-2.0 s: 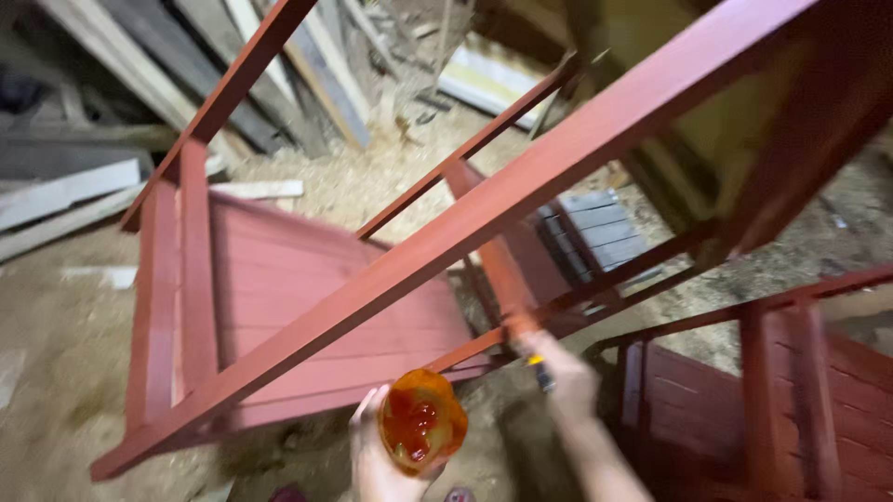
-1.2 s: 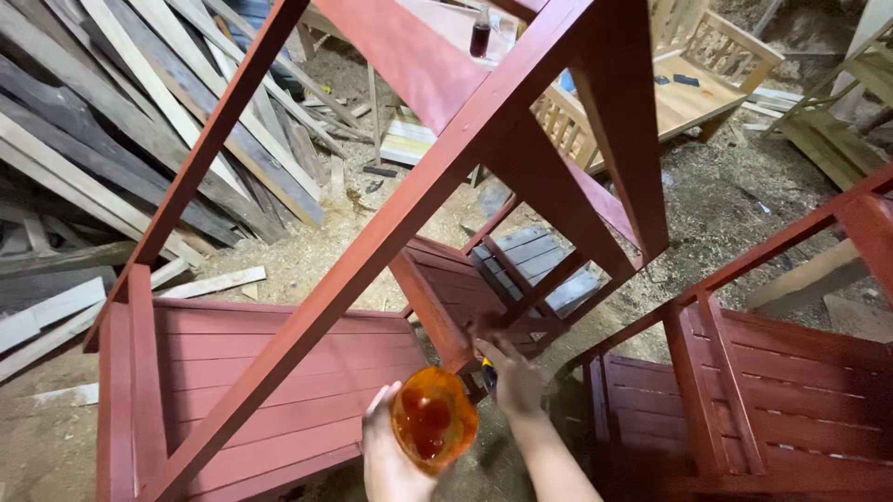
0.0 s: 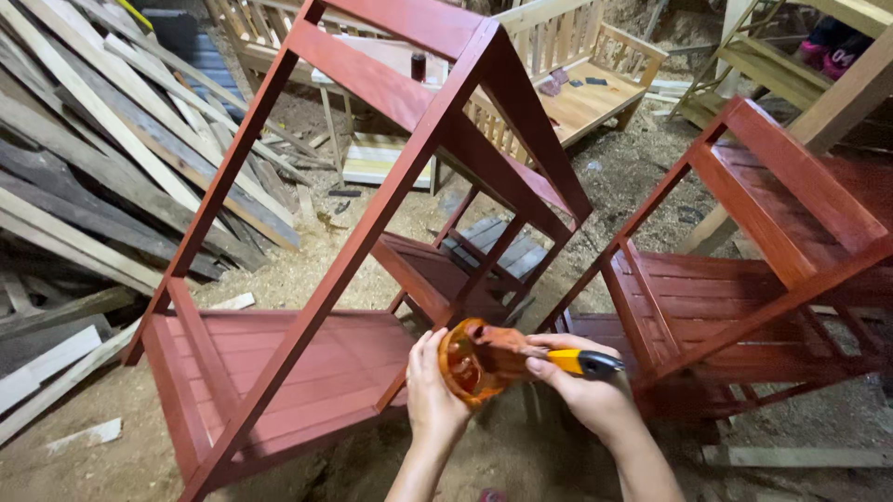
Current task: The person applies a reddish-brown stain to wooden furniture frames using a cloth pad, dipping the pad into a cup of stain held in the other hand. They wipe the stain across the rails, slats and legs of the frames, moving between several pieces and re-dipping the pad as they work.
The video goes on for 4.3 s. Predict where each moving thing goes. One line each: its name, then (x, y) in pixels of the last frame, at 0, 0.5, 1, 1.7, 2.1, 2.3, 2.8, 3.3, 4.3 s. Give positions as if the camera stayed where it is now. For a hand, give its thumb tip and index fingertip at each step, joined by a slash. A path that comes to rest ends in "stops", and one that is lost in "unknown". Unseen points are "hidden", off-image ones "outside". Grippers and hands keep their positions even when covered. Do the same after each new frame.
orange plastic stain cup: (472, 361) (489, 366) (537, 328) (525, 298) (498, 323) (486, 324) (485, 320) (461, 336) (450, 342)
yellow-and-black-handled brush with cloth pad: (541, 357) (531, 364) (584, 318) (588, 281) (548, 257) (539, 270) (547, 259) (507, 309) (508, 295)
left hand: (488, 390)/(442, 329) (499, 388)/(460, 331) (539, 347)/(511, 299) (539, 308)/(493, 287) (515, 333)/(465, 314) (504, 334)/(456, 312) (502, 332)/(457, 308) (480, 347)/(434, 323) (462, 357)/(424, 323)
right hand: (530, 361)/(530, 341) (521, 376)/(520, 351) (578, 328)/(566, 308) (594, 274)/(590, 273) (552, 254)/(542, 255) (546, 263)/(537, 266) (554, 254)/(542, 259) (512, 300)/(513, 302) (507, 292)/(510, 291)

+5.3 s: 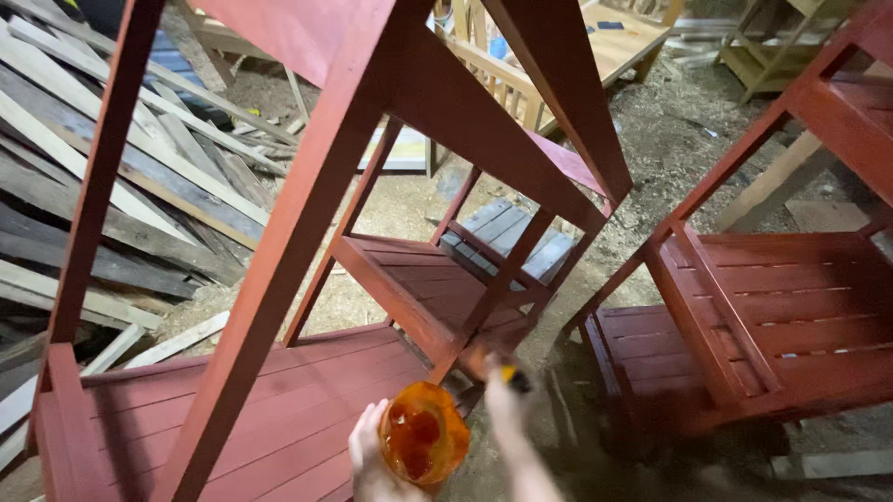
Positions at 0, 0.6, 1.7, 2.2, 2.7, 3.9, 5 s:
orange plastic stain cup: (423, 435) (396, 446) (368, 471) (357, 483) (366, 496) (425, 472) outside
yellow-and-black-handled brush with cloth pad: (494, 367) (467, 380) (440, 436) (424, 455) (472, 413) (463, 459) (427, 466)
left hand: (449, 453)/(378, 398) (425, 463)/(354, 419) (389, 490)/(327, 448) (380, 491)/(318, 461) outside/(327, 473) (446, 477)/(380, 466) outside
right hand: (495, 355)/(501, 354) (457, 375)/(459, 373) (435, 422)/(437, 422) (427, 433)/(431, 432) (484, 414)/(484, 403) (449, 482)/(433, 458) (423, 447)/(420, 451)

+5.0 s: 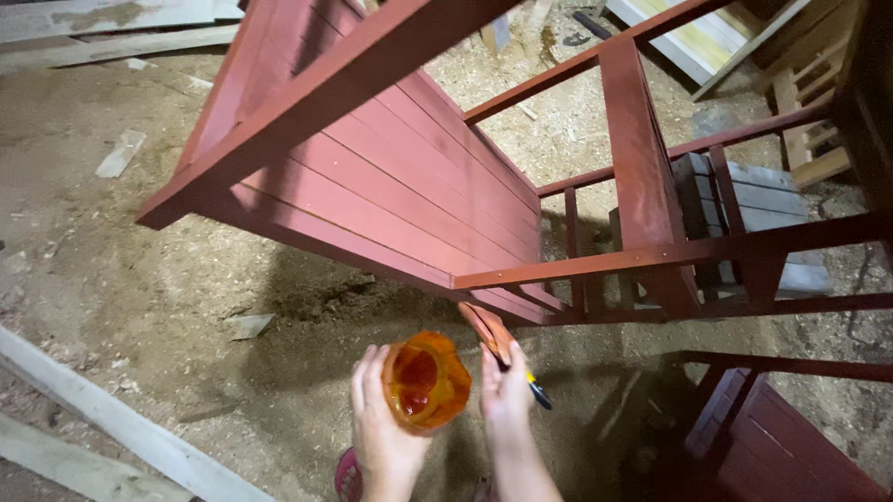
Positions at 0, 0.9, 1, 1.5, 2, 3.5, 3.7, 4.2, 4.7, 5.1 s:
orange plastic stain cup: (426, 381) (419, 360) (421, 358) (439, 359) (420, 351) (675, 363) (726, 354) (783, 352) (738, 339) (718, 330)
yellow-and-black-handled brush with cloth pad: (502, 349) (513, 345) (495, 342) (569, 318) (484, 334) outside outside outside (872, 326) (699, 344)
left hand: (445, 406)/(382, 347) (438, 389)/(376, 328) (440, 387)/(378, 326) (458, 389)/(395, 322) (438, 380)/(379, 318) (684, 411)/(634, 293) (727, 405)/(692, 278) (781, 404)/(751, 274) (750, 396)/(703, 261) (721, 381)/(684, 258)
right hand: (515, 332)/(505, 331) (527, 342)/(510, 326) (515, 331)/(499, 319) (595, 320)/(576, 307) (505, 320)/(491, 307) outside outside outside outside/(868, 320) (717, 341)/(696, 343)

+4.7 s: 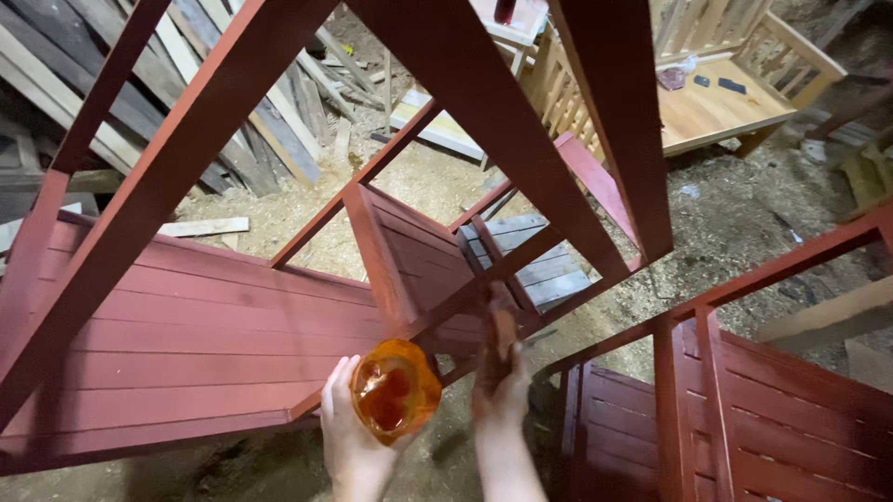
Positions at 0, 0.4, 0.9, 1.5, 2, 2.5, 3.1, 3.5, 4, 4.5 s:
orange plastic stain cup: (395, 390) (378, 391) (363, 407) (301, 452) (247, 455) (230, 381) (332, 157) (373, 144) (347, 157) (329, 170)
yellow-and-black-handled brush with cloth pad: (504, 335) (446, 383) (495, 394) (333, 479) outside outside (665, 68) outside outside outside
left hand: (422, 420)/(350, 354) (401, 420)/(332, 360) (399, 424)/(314, 372) (329, 481)/(242, 403) (269, 495)/(172, 379) (259, 422)/(146, 299) (393, 269)/(239, 81) (427, 255)/(278, 77) (414, 260)/(256, 86) (397, 266)/(240, 100)
right hand: (520, 346)/(505, 330) (449, 378)/(450, 382) (500, 401)/(511, 370) outside/(298, 463) outside/(282, 473) outside (682, 75)/(684, 58) outside outside outside

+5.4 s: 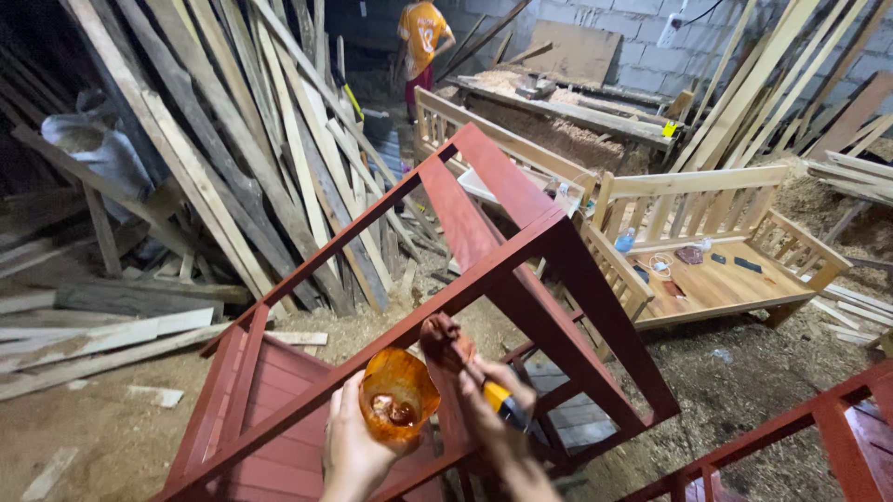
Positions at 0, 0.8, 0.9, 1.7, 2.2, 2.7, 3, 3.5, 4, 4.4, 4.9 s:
orange plastic stain cup: (398, 397) (337, 425) (315, 433) (327, 421) (307, 423) (319, 434) (315, 431) (334, 432) (306, 433) (304, 432) (361, 404)
yellow-and-black-handled brush with cloth pad: (472, 371) (402, 397) (387, 407) (498, 342) (430, 370) (350, 448) (379, 440) (430, 360) (502, 329) (367, 420) (598, 270)
left hand: (425, 434)/(370, 365) (368, 459)/(305, 400) (349, 466)/(279, 408) (360, 461)/(291, 391) (325, 466)/(269, 384) (335, 473)/(280, 389) (342, 478)/(284, 395) (360, 474)/(298, 404) (340, 465)/(269, 405) (338, 464)/(272, 399) (387, 440)/(324, 367)
right hand: (466, 375)/(474, 362) (401, 403)/(398, 386) (385, 415)/(380, 395) (482, 343)/(482, 330) (426, 382)/(423, 355) (324, 473)/(309, 441) (374, 462)/(358, 423) (421, 377)/(414, 353) (486, 320)/(492, 304) (369, 426)/(348, 405) (585, 265)/(591, 247)

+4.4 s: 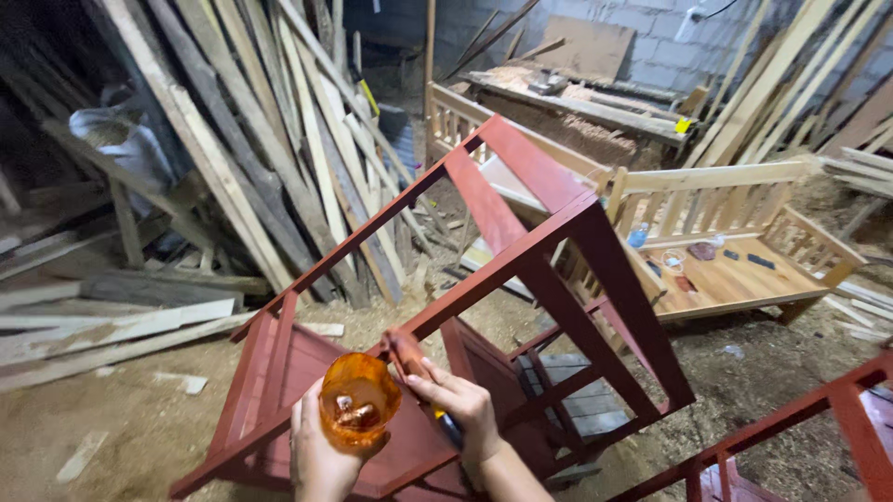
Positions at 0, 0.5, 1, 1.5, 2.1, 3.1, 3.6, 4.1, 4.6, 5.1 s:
orange plastic stain cup: (359, 402) (410, 376) (388, 379) (355, 398) (299, 435) (254, 457) (261, 459) (264, 484) (284, 491) outside
yellow-and-black-handled brush with cloth pad: (423, 386) (633, 251) (580, 266) (469, 337) (393, 387) (360, 397) (290, 450) (333, 472) (343, 416) (409, 389)
left hand: (390, 430)/(329, 372) (434, 409)/(375, 343) (417, 410)/(353, 346) (385, 434)/(323, 366) (326, 470)/(264, 402) (270, 491)/(215, 425) (264, 498)/(219, 422) outside/(223, 464) outside/(244, 478) outside
right hand: (424, 392)/(407, 372) (621, 247)/(627, 230) (576, 263)/(578, 250) (470, 342)/(463, 322) (394, 393)/(387, 372) (353, 416)/(348, 385) (276, 473)/(263, 446) (328, 487)/(315, 458) (343, 416)/(327, 408) (405, 392)/(407, 369)

